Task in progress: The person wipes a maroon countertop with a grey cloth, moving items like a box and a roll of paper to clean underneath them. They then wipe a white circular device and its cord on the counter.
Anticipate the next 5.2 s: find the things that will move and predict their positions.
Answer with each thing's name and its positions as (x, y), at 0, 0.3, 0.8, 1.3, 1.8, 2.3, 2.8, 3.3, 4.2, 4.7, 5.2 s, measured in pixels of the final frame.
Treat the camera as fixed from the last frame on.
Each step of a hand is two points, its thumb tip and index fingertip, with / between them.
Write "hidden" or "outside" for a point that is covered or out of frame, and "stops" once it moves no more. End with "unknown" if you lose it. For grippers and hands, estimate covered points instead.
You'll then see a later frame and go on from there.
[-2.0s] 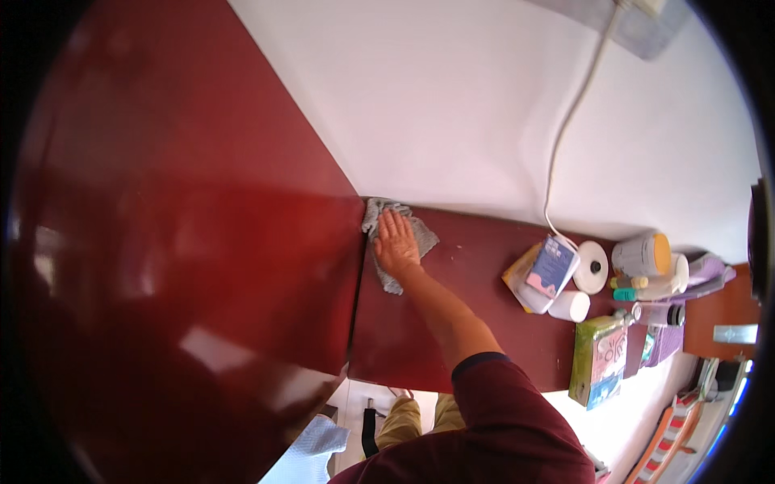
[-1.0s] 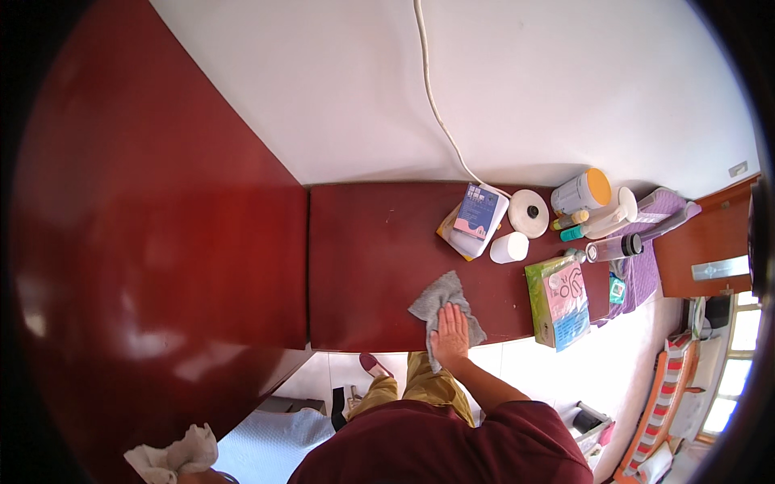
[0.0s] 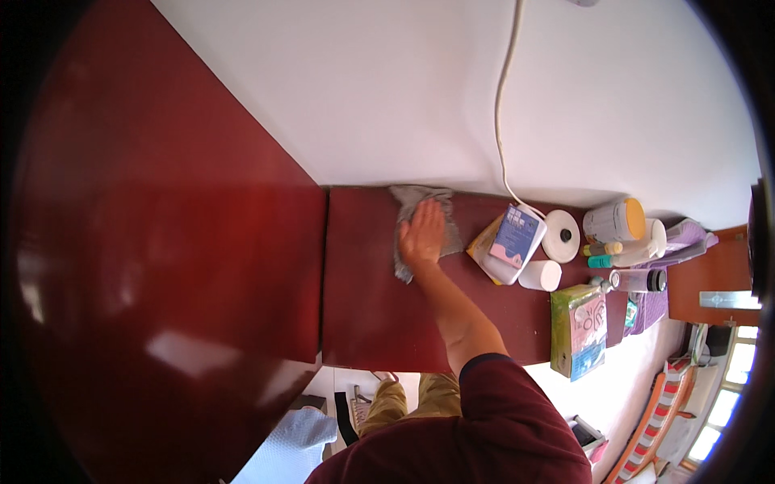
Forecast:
grey cleaning cloth: (424, 221) (393, 301) (402, 300) (355, 220) (347, 252) (364, 331) (497, 332) (444, 264) (353, 223) (343, 293) (456, 295)
crumpled white tissue: outside outside outside outside outside outside outside outside hidden hidden (176, 483)
right hand: (405, 224)/(425, 205) (384, 322)/(390, 295) (392, 322)/(398, 295) (335, 228)/(341, 202) (329, 261)/(336, 237) (362, 351)/(358, 327) (485, 353)/(496, 331) (431, 280)/(446, 257) (333, 223)/(339, 201) (326, 308)/(328, 282) (443, 309)/(454, 285)

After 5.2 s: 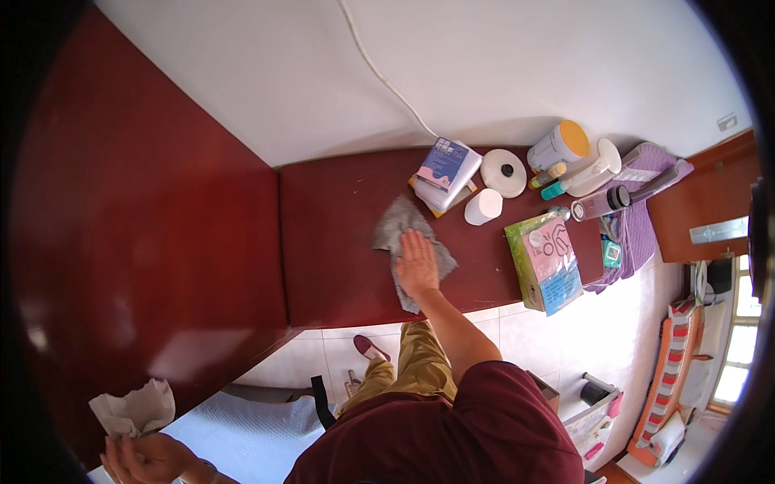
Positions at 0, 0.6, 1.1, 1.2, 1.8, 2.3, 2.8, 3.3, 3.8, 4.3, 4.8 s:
grey cleaning cloth: (411, 244) (483, 264) (434, 257) (433, 255) (363, 177) (390, 264) (309, 197) (306, 259) (283, 301) (279, 214) (279, 231)
crumpled white tissue: (134, 410) (313, 364) (411, 256) (413, 245) (413, 235) (209, 367) (139, 404) (150, 435) hidden hidden hidden
left hand: (125, 421)/(120, 433) (289, 349)/(295, 339) (427, 203)/(405, 186) (430, 194)/(402, 175) (423, 189)/(398, 173) (225, 403)/(212, 393) (143, 420)/(143, 430) (149, 451)/(150, 459) (143, 444)/(143, 453) (120, 399)/(119, 407) (131, 429)/(131, 437)
right hand: (401, 260)/(407, 235) (469, 277)/(486, 258) (407, 264)/(404, 239) (403, 261)/(397, 235) (372, 206)/(372, 186) (392, 292)/(389, 266) (292, 207)/(291, 185) (289, 268)/(290, 249) (270, 304)/(283, 290) (272, 205)/(283, 197) (270, 232)/(279, 220)

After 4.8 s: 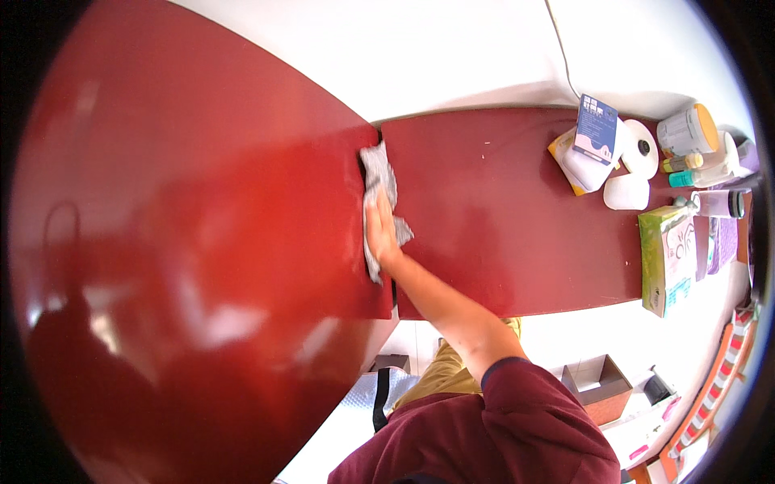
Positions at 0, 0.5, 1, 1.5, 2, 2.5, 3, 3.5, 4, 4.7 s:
grey cleaning cloth: (380, 200) (384, 314) (387, 175) (374, 183) (254, 308) (376, 236) (387, 153) (202, 71) (321, 118) (374, 139)
right hand: (371, 203)/(379, 186) (369, 332)/(382, 310) (373, 174)/(384, 164) (361, 186)/(373, 172) (250, 392)/(250, 334) (360, 242)/(373, 221) (373, 140)/(383, 137) (156, 86)/(194, 38) (306, 124)/(321, 98) (362, 126)/(371, 122)

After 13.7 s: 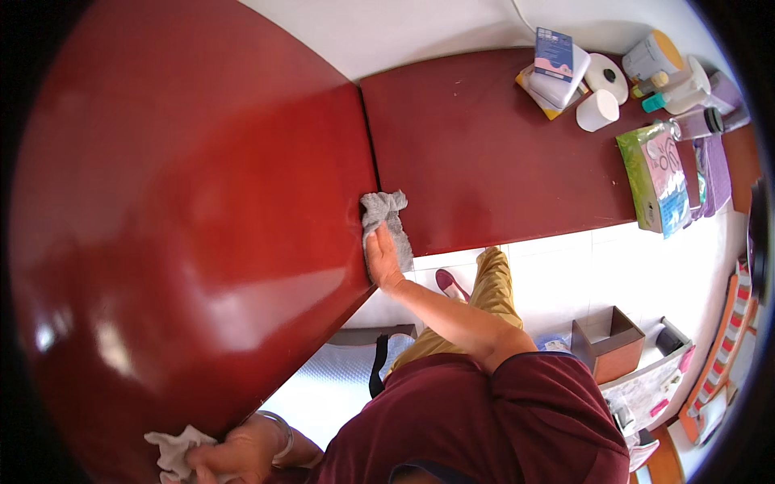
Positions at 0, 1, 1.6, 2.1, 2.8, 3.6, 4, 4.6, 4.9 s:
grey cleaning cloth: (385, 227) (141, 303) (338, 190) (72, 218) (374, 177) (390, 94) (409, 176) (434, 232) (402, 154)
left hand: (198, 465)/(198, 462) (173, 449)/(179, 475) (182, 451)/(183, 470) (196, 457)/(186, 467) (191, 468)/(189, 464) unknown
right hand: (369, 233)/(378, 219) (199, 411)/(150, 375) (317, 208)/(318, 198) (118, 293)/(65, 220) (372, 180)/(367, 183) (365, 115)/(364, 95) (384, 208)/(383, 183) (416, 260)/(412, 242) (382, 186)/(383, 164)

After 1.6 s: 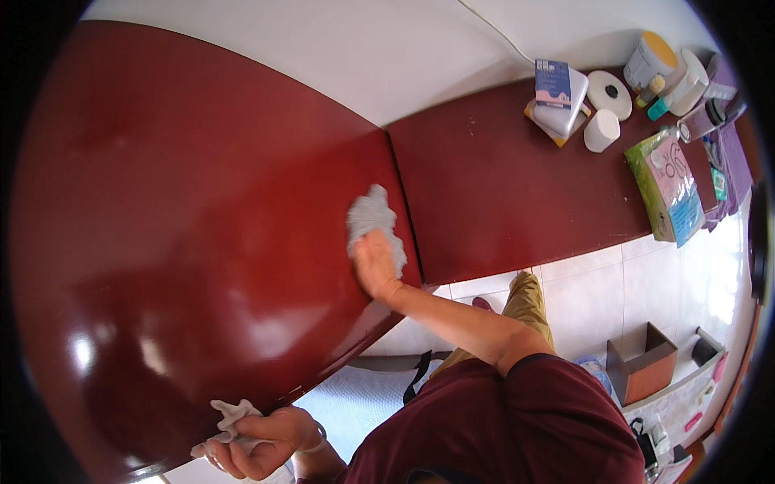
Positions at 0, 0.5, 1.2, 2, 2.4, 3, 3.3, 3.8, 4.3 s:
grey cleaning cloth: (374, 226) (155, 241) (406, 213) (417, 135) (438, 211) (463, 261) (432, 191) (430, 131) (512, 109)
right hand: (356, 242)/(357, 233) (194, 299)/(149, 242) (405, 216)/(400, 218) (396, 156)/(394, 138) (418, 240)/(416, 218) (447, 287)/(443, 270) (415, 221)/(416, 201) (413, 150)/(410, 132) (495, 110)/(511, 100)

